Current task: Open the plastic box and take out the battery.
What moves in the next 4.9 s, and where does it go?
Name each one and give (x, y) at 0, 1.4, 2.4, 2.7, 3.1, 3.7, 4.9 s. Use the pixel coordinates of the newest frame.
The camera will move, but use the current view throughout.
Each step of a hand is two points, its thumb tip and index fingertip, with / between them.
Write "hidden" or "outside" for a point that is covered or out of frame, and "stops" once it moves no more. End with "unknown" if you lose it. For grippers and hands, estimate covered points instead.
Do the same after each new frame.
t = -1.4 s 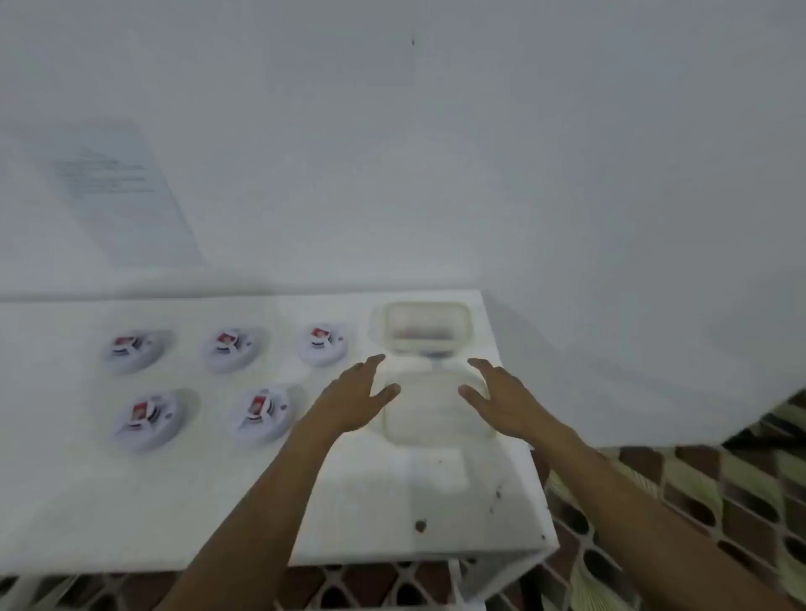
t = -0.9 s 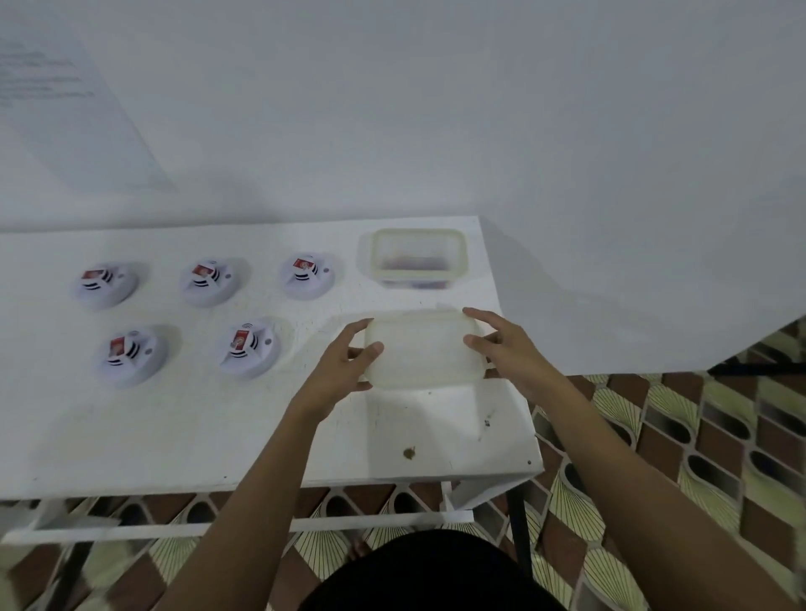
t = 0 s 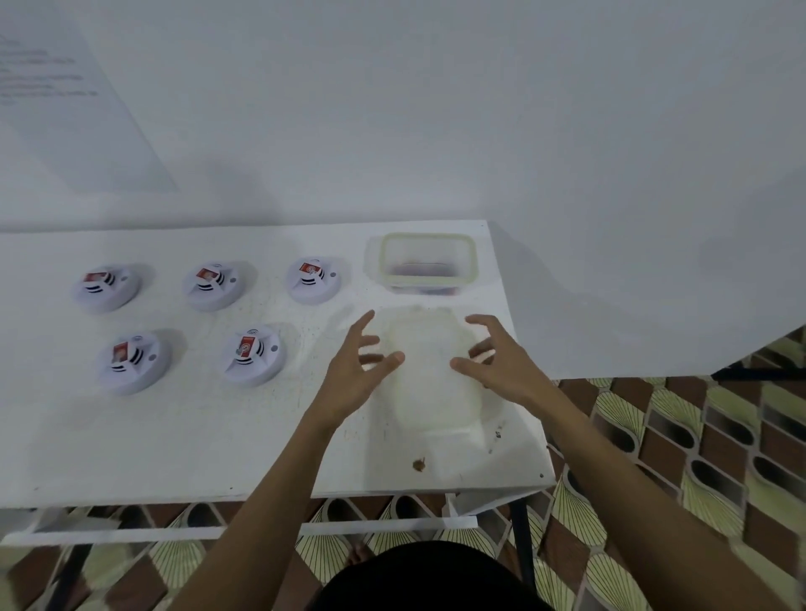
translucent green-rimmed lid: (431, 369) (431, 372) (432, 348) (431, 261) (429, 202) (425, 199) (426, 230)
left hand: (402, 349)/(374, 311) (409, 365)/(397, 304) (387, 344)/(379, 314) (378, 268)/(370, 230) (392, 209)/(383, 179) (391, 208)/(381, 180) (386, 227)/(378, 209)
right hand: (451, 357)/(464, 324) (453, 346)/(471, 318) (483, 334)/(479, 321) (489, 259)/(483, 234) (470, 211)/(473, 183) (460, 211)/(463, 183) (466, 227)/(470, 211)

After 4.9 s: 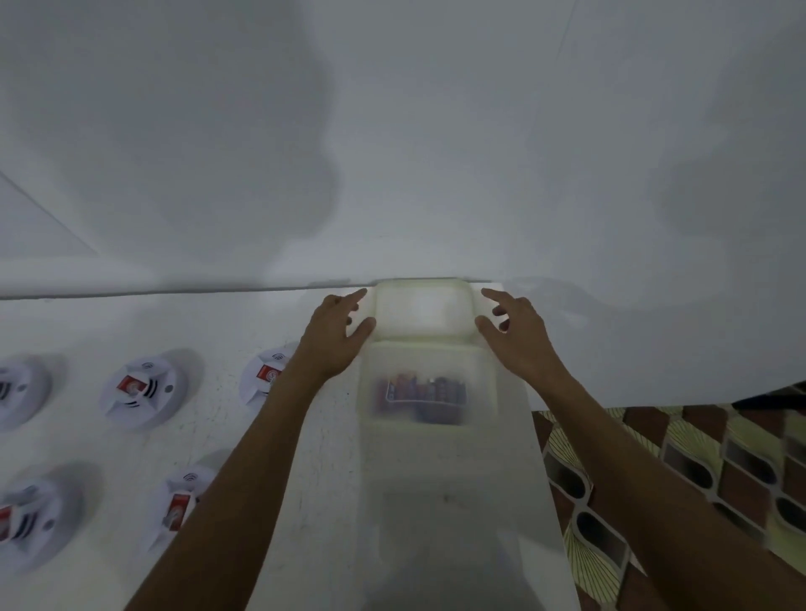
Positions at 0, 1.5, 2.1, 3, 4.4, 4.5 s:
translucent green-rimmed lid: (427, 384) (432, 400) (433, 419) (435, 417) (431, 296) (429, 290)
left hand: (372, 316)/(361, 286) (392, 393)/(365, 338) (402, 400)/(389, 353) (404, 396)/(406, 339) (375, 305)/(364, 269) (377, 298)/(367, 265)
right hand: (478, 315)/(484, 288) (462, 397)/(467, 362) (462, 412)/(458, 370) (462, 440)/(465, 371) (484, 297)/(482, 272) (479, 289)/(477, 264)

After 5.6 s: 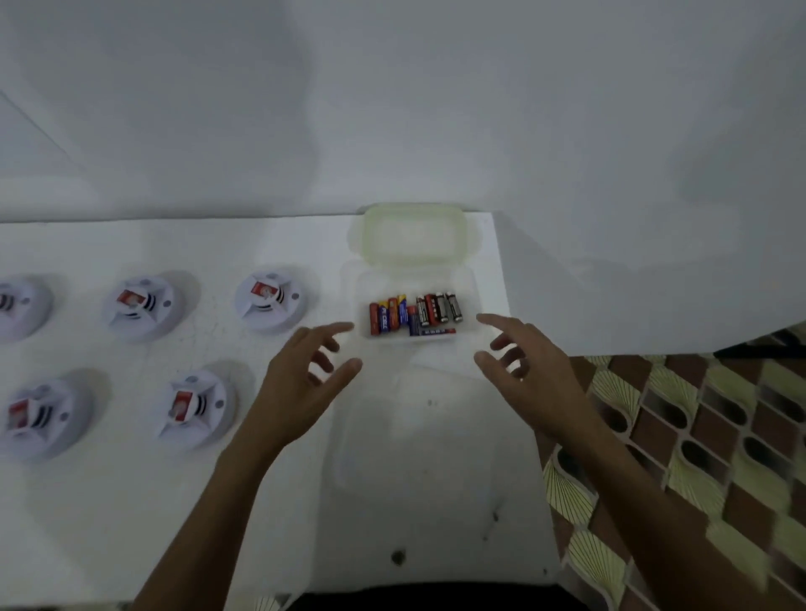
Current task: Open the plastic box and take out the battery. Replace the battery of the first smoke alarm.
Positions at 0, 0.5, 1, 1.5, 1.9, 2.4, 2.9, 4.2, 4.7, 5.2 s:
white round smoke alarm: (193, 408) (193, 408) (193, 408) (194, 407) (205, 405) (159, 415) (161, 413) (133, 382) (128, 384) (138, 380)
white mounting plate: hidden hidden hidden hidden hidden (231, 391) (211, 389) (216, 345) (295, 380) (298, 402)
left hand: (358, 363)/(353, 325) (357, 400)/(356, 371) (349, 410)/(340, 373) (185, 458)/(177, 375) (194, 455)/(192, 359) (158, 488)/(130, 366) (159, 490)/(124, 359) (136, 450)/(93, 330) (125, 453)/(71, 331) (130, 450)/(88, 327)
right hand: (476, 353)/(478, 315) (480, 388)/(468, 363) (475, 396)/(469, 360) (232, 398)/(225, 375) (227, 414)/(209, 397) (149, 444)/(157, 406) (137, 448)/(163, 385) (88, 397)/(127, 336) (257, 381)/(252, 365) (261, 381)/(282, 369)

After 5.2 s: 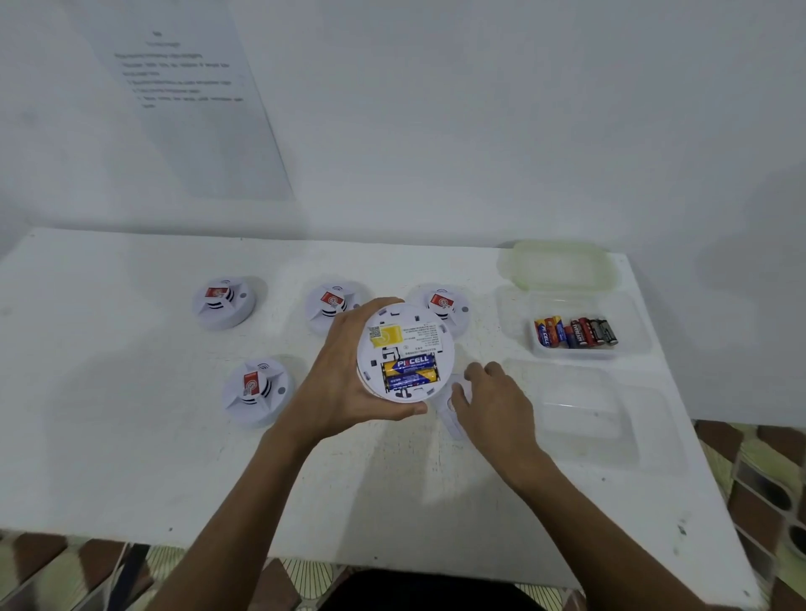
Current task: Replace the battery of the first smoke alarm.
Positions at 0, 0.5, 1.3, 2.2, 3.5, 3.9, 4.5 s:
white round smoke alarm: (405, 353) (414, 341) (416, 334) (492, 353) (478, 361) (500, 350) (511, 350)
blue and yellow battery: (411, 378) (411, 378) (425, 361) (551, 434) stops
blue and yellow battery: (409, 364) (409, 364) (409, 364) (409, 364) (529, 382) (607, 366) (577, 431)
left hand: (424, 402)/(399, 301) (438, 378)/(412, 293) (438, 363)/(403, 285) (516, 398)/(495, 303) (527, 396)/(502, 301) (524, 396)/(521, 302) (546, 392)/(524, 311)
right hand: (456, 377)/(465, 370) (430, 368)/(445, 361) (435, 351)/(454, 348) (549, 413)/(549, 414) (484, 378)/(478, 380) (562, 360)/(574, 355) (558, 417)/(565, 416)

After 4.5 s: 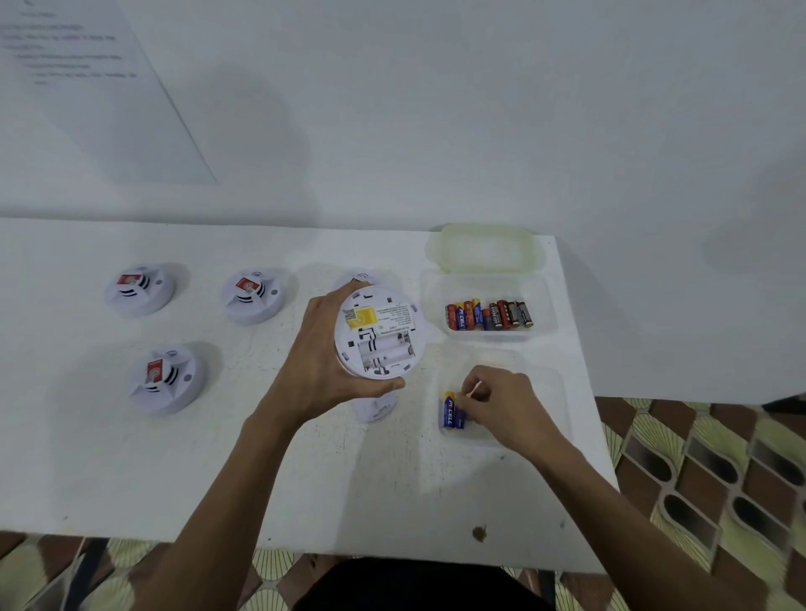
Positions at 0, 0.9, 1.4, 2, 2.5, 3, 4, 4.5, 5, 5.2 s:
white round smoke alarm: (379, 331) (355, 319) (346, 316) (341, 315) (325, 317) (329, 320) (337, 312) (338, 304) (337, 300) (330, 296)
red battery: (452, 316) (452, 311) (459, 301) (359, 322) hidden hidden (326, 310) stops
blue and yellow battery: (461, 315) hidden hidden hidden hidden hidden (455, 305) (413, 280) (343, 323) (337, 320)
left hand: (411, 373)/(395, 292) (387, 347)/(364, 263) (374, 351)/(351, 265) (370, 354)/(344, 271) (369, 365)/(337, 263) (362, 359)/(334, 270) (368, 352)/(344, 259) (361, 336)/(335, 262) (361, 329)/(337, 262) (351, 322)/(323, 249)
right hand: (458, 398)/(465, 397) (454, 322)/(454, 310) (455, 296)/(459, 287) (371, 325)/(369, 312) (357, 333)/(332, 328) (350, 334)/(328, 329) (461, 323)/(455, 314) (431, 271)/(443, 267) (361, 318)/(376, 310) (360, 316)/(373, 306)

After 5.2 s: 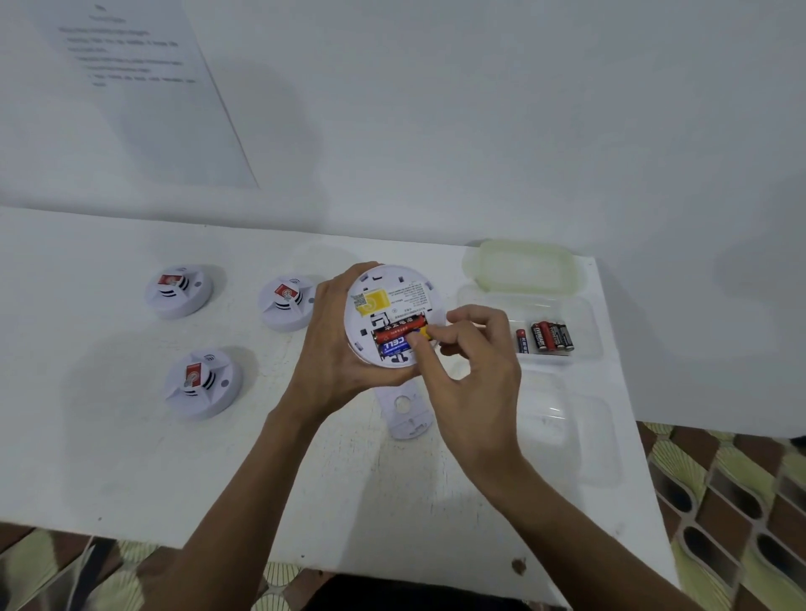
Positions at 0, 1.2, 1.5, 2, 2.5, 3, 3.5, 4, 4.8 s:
white round smoke alarm: (392, 316) (314, 335) (316, 338) (316, 344) (331, 344) (333, 342) (335, 337) (377, 329) (376, 339)
white mounting plate: (405, 412) (391, 390) (401, 347) (342, 342) (331, 345) (329, 343) (343, 339) hidden hidden
left hand: (415, 345)/(385, 267) (333, 376)/(309, 292) (333, 380)/(313, 295) (337, 375)/(329, 295) (346, 386)/(338, 289) (355, 373)/(340, 297) (367, 381)/(338, 282) (364, 369)/(344, 278) (343, 334)/(346, 288)
right hand: (418, 337)/(430, 327) (389, 399)/(409, 391) (399, 348)/(400, 356) (331, 346)/(356, 309) (311, 358)/(336, 322) (311, 346)/(340, 309) (343, 334)/(350, 309) (408, 332)/(408, 283) (416, 342)/(402, 295)

